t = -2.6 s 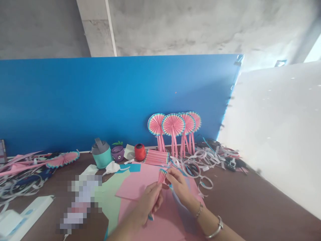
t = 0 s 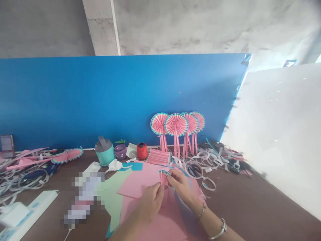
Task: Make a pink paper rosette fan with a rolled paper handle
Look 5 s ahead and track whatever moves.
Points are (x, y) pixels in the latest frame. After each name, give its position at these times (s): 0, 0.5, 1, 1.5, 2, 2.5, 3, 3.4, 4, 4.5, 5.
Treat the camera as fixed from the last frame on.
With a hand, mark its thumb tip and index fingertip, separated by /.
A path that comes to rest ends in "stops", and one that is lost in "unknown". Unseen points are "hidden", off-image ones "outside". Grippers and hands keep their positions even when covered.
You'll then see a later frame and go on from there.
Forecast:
pleated pink paper with blue edges: (163, 183) (162, 186) (151, 179) (150, 177) (147, 177) (147, 177) (148, 176) (148, 177) (147, 177) (149, 172) (153, 177)
left hand: (165, 184)/(165, 197) (163, 181)/(169, 191) (152, 172)/(155, 176) (150, 171)/(152, 172) (146, 169)/(147, 171) (147, 169)/(147, 171) (149, 170)/(151, 174) (148, 171)/(150, 174) (149, 170)/(153, 174) (153, 175)/(153, 173) (155, 174)/(154, 175)
right hand: (168, 178)/(170, 183) (169, 178)/(172, 183) (163, 186)/(163, 189) (160, 189)/(158, 190) (161, 186)/(158, 194) (163, 189)/(157, 195) (164, 192)/(162, 200) (165, 189)/(165, 198) (158, 192)/(159, 188) (164, 186)/(162, 191) (158, 184)/(158, 184)

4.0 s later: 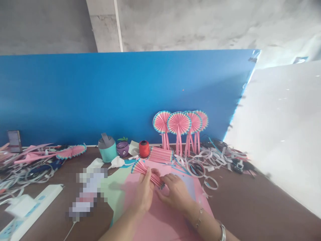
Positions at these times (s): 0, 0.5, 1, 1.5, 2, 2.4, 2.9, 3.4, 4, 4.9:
pleated pink paper with blue edges: (149, 175) (152, 169) (155, 174) (157, 176) (157, 182) (154, 186) (153, 185) (150, 180) (146, 175) (141, 179)
pleated pink paper with blue edges: (161, 155) (161, 155) (161, 155) (161, 155) (161, 155) (158, 155) (164, 147) (156, 171) (147, 168) (146, 169)
left hand: (151, 168)/(155, 171) (156, 172)/(155, 171) (157, 172)/(156, 173) (150, 167)/(151, 171) stops
right hand: (159, 189)/(160, 185) (166, 184)/(164, 188) (160, 181)/(160, 182) (163, 181)/(164, 187) (168, 172)/(165, 178) (164, 161)/(165, 149) (169, 155)/(168, 160) (158, 174)/(157, 181) (170, 168)/(167, 161) (166, 170)/(162, 166)

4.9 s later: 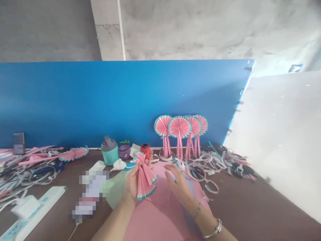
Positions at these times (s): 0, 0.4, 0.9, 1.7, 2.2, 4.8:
pleated pink paper with blue edges: (143, 181) (145, 184) (147, 184) (146, 184) (145, 182) (154, 181)
pleated pink paper with blue edges: (148, 171) (152, 172) (155, 166) (150, 162) (149, 162) (163, 191)
left hand: (140, 163)/(141, 163) (147, 167)/(148, 167) (155, 172)/(151, 169) (153, 171)/(148, 171) (151, 170)/(146, 171) (155, 173)/(154, 164)
right hand: (167, 173)/(163, 169) (157, 181)/(158, 175) (164, 173)/(164, 171) (161, 180)/(163, 167) (167, 176)/(165, 179) (162, 182)/(162, 180)

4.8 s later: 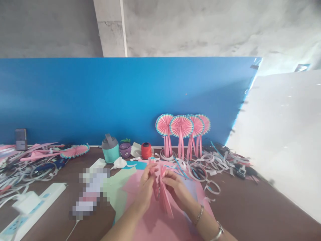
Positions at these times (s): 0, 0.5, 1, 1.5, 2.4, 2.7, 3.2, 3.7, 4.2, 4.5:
pleated pink paper with blue edges: (155, 181) (150, 171) (151, 171) (151, 170) (160, 183) (162, 186) stops
pleated pink paper with blue edges: (164, 191) (161, 201) (161, 199) (164, 199) (166, 188) stops
left hand: (156, 172)/(154, 163) (152, 169)/(142, 159) unknown
right hand: (162, 181)/(163, 180) (156, 187)/(159, 185) (156, 184)/(161, 184) (158, 186)/(164, 185) (159, 182)/(159, 183) (159, 180)/(159, 180) (159, 180)/(158, 180) stops

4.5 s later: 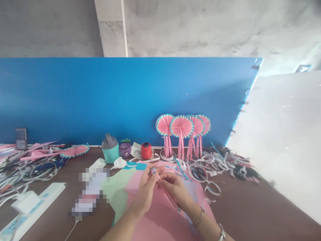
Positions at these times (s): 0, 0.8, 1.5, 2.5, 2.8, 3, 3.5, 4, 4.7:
pleated pink paper with blue edges: (164, 188) (157, 180) (148, 171) (150, 174) (146, 180) (147, 179) (153, 177) (160, 180) (154, 199)
pleated pink paper with blue edges: (166, 189) (160, 181) (151, 171) (153, 174) (153, 169) (162, 168) (166, 174) stops
white tape roll: (198, 172) (198, 172) (198, 172) (198, 172) (198, 172) (198, 172) (198, 172) (197, 173) (177, 163)
left hand: (156, 170)/(158, 166) (153, 167)/(154, 166) (139, 160)/(138, 157) (141, 160)/(140, 159) (139, 159)/(140, 160) (139, 160)/(139, 160) (153, 167)/(154, 164) (150, 167)/(152, 166) (158, 172)/(158, 170)
right hand: (158, 179)/(157, 182) (156, 180)/(160, 185) (158, 181)/(160, 185) (158, 182)/(160, 187) (161, 177)/(163, 184) (166, 174)/(167, 177) (158, 187)/(157, 191) (179, 168)/(177, 170) (178, 166)/(175, 167)

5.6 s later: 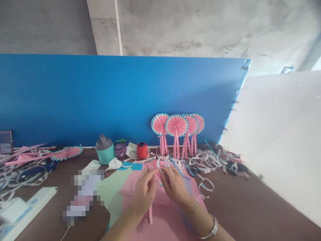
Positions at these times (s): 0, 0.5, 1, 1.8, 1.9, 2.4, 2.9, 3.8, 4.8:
pleated pink paper with blue edges: (150, 206) (147, 196) (142, 188) (142, 187) (142, 187) (142, 187) (142, 188) (146, 192) (148, 174)
white tape roll: (165, 165) (167, 169) (172, 167) (167, 163) (166, 163) (166, 161) (167, 162) (179, 168) (187, 171)
strip of white tape: hidden (155, 170) (152, 166) (152, 166) (152, 166) (152, 166) (152, 166) hidden (162, 166)
left hand: (156, 178)/(160, 170) (148, 170)/(149, 172) (138, 162)/(138, 166) (136, 163)/(136, 166) (136, 164)/(136, 166) (135, 165)/(135, 167) (135, 165)/(135, 168) (144, 169)/(145, 173) (152, 169)/(145, 158)
right hand: (162, 174)/(158, 172) (163, 174)/(159, 178) (167, 170)/(167, 176) (169, 169)/(165, 171) (169, 169)/(165, 171) (170, 169)/(164, 170) (171, 167)/(165, 168) (177, 168)/(171, 159) (157, 179)/(161, 166)

